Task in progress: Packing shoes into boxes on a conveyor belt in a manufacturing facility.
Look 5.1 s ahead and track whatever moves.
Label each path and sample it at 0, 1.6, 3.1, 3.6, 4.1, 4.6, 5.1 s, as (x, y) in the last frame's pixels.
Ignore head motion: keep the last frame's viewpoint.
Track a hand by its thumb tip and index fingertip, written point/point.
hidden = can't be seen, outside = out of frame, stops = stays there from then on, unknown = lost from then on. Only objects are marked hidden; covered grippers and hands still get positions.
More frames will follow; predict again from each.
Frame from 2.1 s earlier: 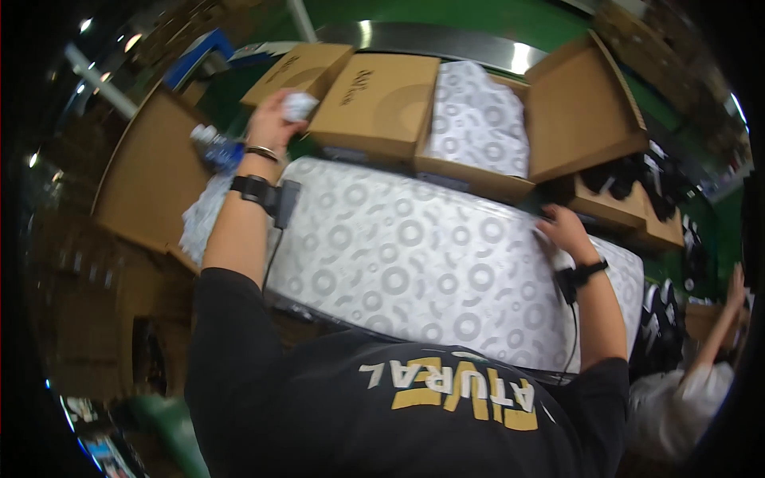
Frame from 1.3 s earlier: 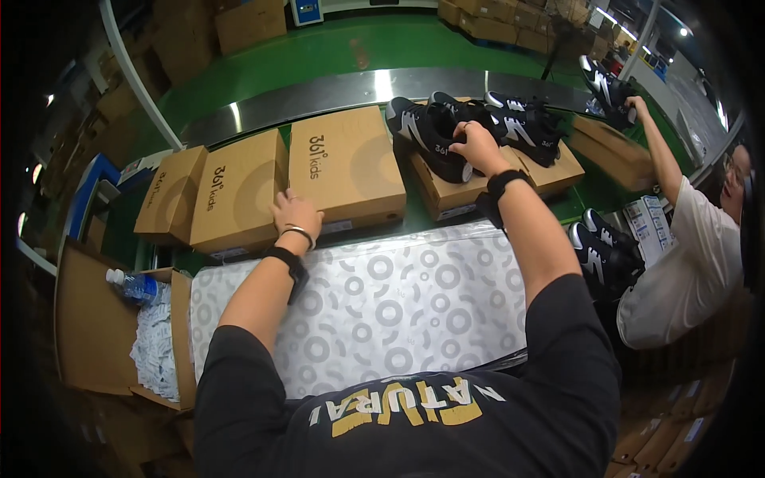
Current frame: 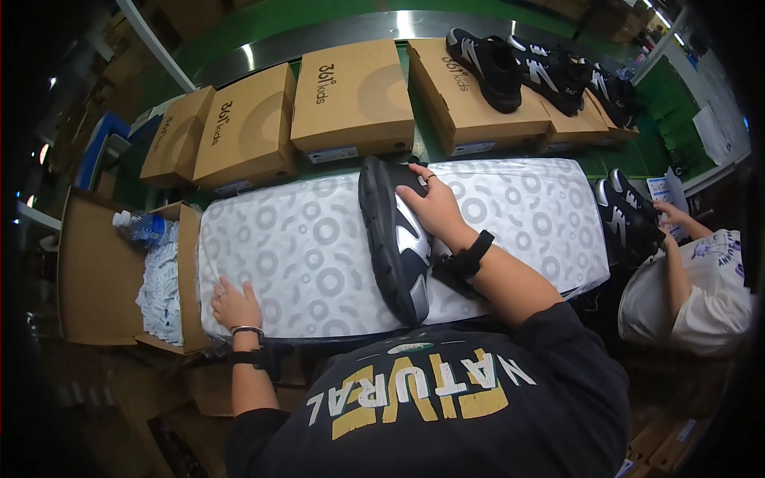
brown cardboard shoebox: (476, 105) (476, 105) (476, 105) (434, 84) (391, 97) (385, 110) (385, 110)
black and silver sneaker: (484, 69) (522, 172) (425, 227) hidden hidden hidden (422, 114)
patterned white tissue sheet: (311, 251) (451, 215) (462, 200) (410, 227) (423, 225) (420, 224) (393, 61)
left hand: (247, 285)/(220, 280) (432, 236)/(437, 205) (408, 165)/(400, 151) (336, 152)/(328, 121) (391, 171)/(378, 130) (381, 269)/(345, 216) (336, 69)/(341, 70)
right hand: (400, 188)/(411, 168) (581, 199)/(575, 154) (438, 298)/(440, 294) (462, 119)/(462, 88) (505, 100)/(497, 101) (467, 275)/(466, 234) (426, 76)/(417, 81)

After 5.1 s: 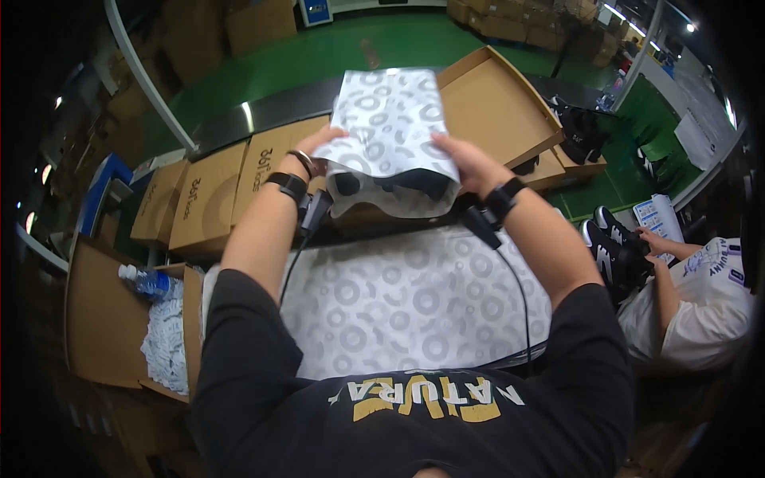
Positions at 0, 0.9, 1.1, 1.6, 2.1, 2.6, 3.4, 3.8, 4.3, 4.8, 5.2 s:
brown cardboard shoebox: (478, 119) (478, 119) (478, 119) (367, 176) (388, 164) (373, 154) (359, 167) stops
brown cardboard shoebox: (544, 171) (544, 171) (544, 171) (544, 171) (491, 169) (467, 168) stops
black and silver sneaker: (489, 136) (489, 136) (489, 136) (489, 136) (489, 136) (458, 134) (398, 302) (396, 304) (395, 314) hidden hidden
patterned white tissue sheet: (388, 131) (372, 165) (372, 165) (372, 165) hidden hidden hidden hidden hidden hidden hidden
patterned white tissue sheet: (400, 299) (400, 299) (400, 299) (400, 299) (400, 299) (400, 299) (400, 299) (320, 320) (304, 313) (445, 300) (447, 270)
left hand: (335, 141)/(339, 141) (166, 345)/(166, 348) (142, 342)/(144, 347) (337, 203)/(301, 181) (353, 222)/(336, 181) (334, 222)/(322, 179) (326, 298)/(325, 284) (245, 354)/(217, 353) (316, 311)/(308, 274) (454, 295)/(472, 261) (484, 304)/(501, 255)

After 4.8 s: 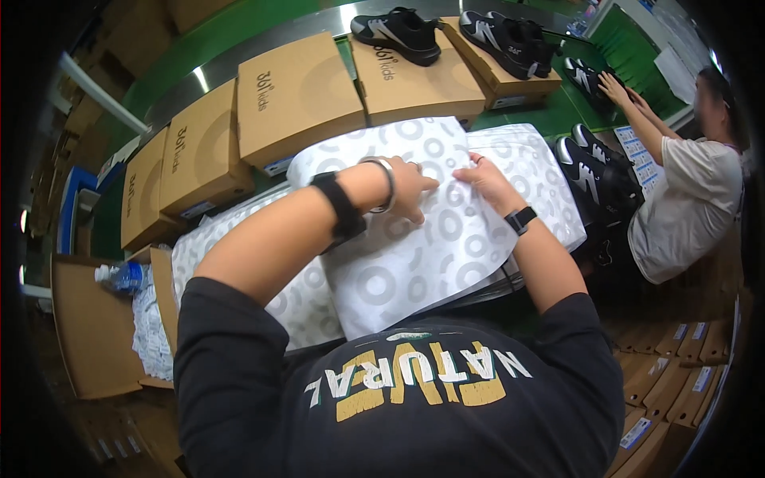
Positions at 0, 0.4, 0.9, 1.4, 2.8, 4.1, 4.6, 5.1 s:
black and silver sneaker: (397, 35) (397, 35) (413, 46) (429, 198) hidden hidden (411, 118) hidden
patterned white tissue sheet: (406, 227) (404, 201) (393, 192) (360, 198) (391, 194) (390, 211) (372, 74) (343, 89)
left hand: (420, 222)/(438, 183) (458, 231)/(472, 178) (461, 235)/(476, 182) (475, 323)/(517, 301) (328, 165)/(327, 147) (354, 266)/(333, 215) (324, 83)/(317, 67) (168, 211)/(174, 214)
right hand: (457, 174)/(459, 156) (454, 67)/(471, 43) (424, 27)/(419, 27) (453, 266)/(444, 252) (401, 301)/(387, 289) (452, 261)/(438, 217) (410, 76)/(403, 77) (433, 218)/(415, 166)

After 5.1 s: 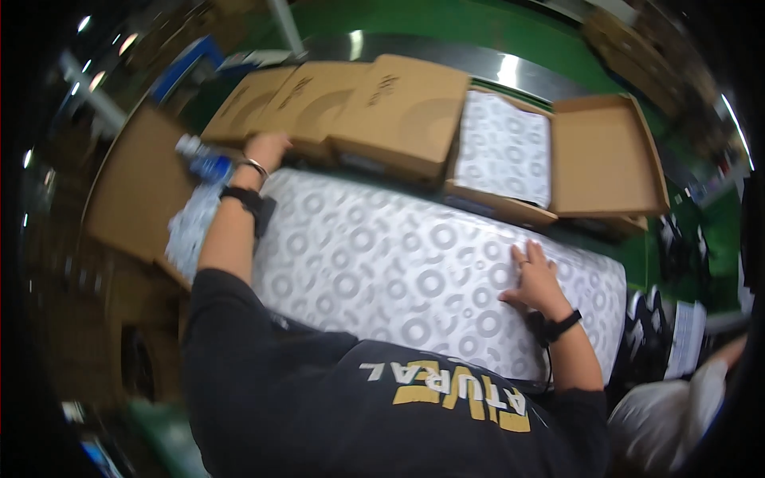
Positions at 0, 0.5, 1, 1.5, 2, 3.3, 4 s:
brown cardboard shoebox: (504, 155) (504, 155) (504, 155) (517, 167) (510, 159) (490, 147) (490, 147)
brown cardboard shoebox: (610, 227) (610, 227) (610, 227) (610, 227) (597, 196) (584, 199) (584, 199)
black and silver sneaker: (663, 218) (663, 218) (663, 218) (663, 218) (663, 218) (452, 275) (446, 294)
patterned white tissue sheet: (412, 269) (412, 269) (412, 269) (412, 269) (412, 269) (367, 256) (391, 200)
left hand: (283, 144)/(285, 149) (191, 226)/(192, 237) (175, 218)/(176, 222) (439, 152)/(422, 133) (471, 200)/(481, 164) (296, 248)/(274, 231) (410, 274)/(425, 223)
right hand: (504, 298)/(517, 248) (509, 299)/(519, 250) (506, 297)/(516, 251) (529, 224)/(547, 186) (573, 194)/(594, 218) (472, 220)/(481, 212) (458, 202)/(481, 166)

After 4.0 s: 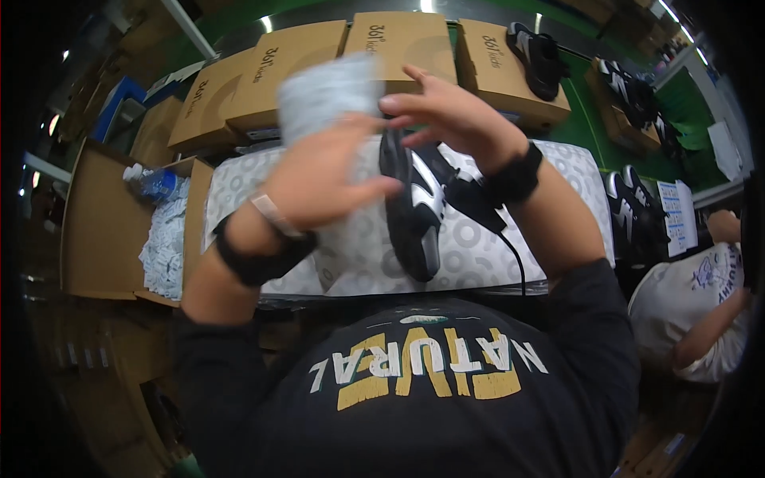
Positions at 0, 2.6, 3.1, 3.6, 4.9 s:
patterned white tissue sheet: (335, 143) (400, 191) (467, 164) (457, 173) (464, 201)
right hand: (393, 108)/(410, 79) (587, 231)/(587, 228) (452, 254)/(452, 248) (513, 199)/(522, 166) (560, 206)/(571, 182)

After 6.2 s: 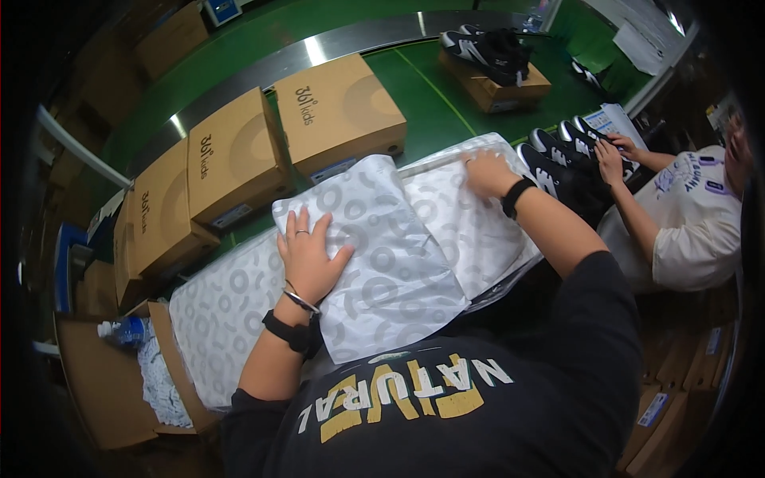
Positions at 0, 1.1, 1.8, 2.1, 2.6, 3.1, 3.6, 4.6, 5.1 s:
brown cardboard shoebox: (338, 116) (338, 116) (338, 116) (338, 116) (338, 116) (338, 116) (338, 116) (316, 130) (319, 131)
black and silver sneaker: hidden hidden (257, 136) (286, 123) hidden hidden hidden hidden hidden
black and silver sneaker: hidden hidden (392, 107) (358, 102) hidden hidden hidden hidden hidden
patterned white tissue sheet: (377, 257) (371, 242) (335, 154) (332, 123) (319, 119) (319, 119) (319, 119) hidden hidden
small white desiccant packet: hidden hidden hidden hidden hidden hidden (94, 272) (302, 162) (143, 269)
left hand: (347, 249)/(322, 215) (280, 183)/(276, 166) (237, 102)/(259, 122) (265, 85)/(281, 98) (169, 240)/(167, 238) (170, 221)/(169, 218) (108, 232)/(112, 232) (293, 158)/(294, 156) (138, 271)/(135, 269)
right hand: (477, 180)/(475, 158) (432, 135)/(429, 139) (403, 72)/(370, 94) (366, 69)/(354, 83) (401, 217)/(383, 178) (401, 240)/(383, 195) (400, 231)/(386, 194) (382, 159)/(364, 134) (442, 273)/(430, 212)

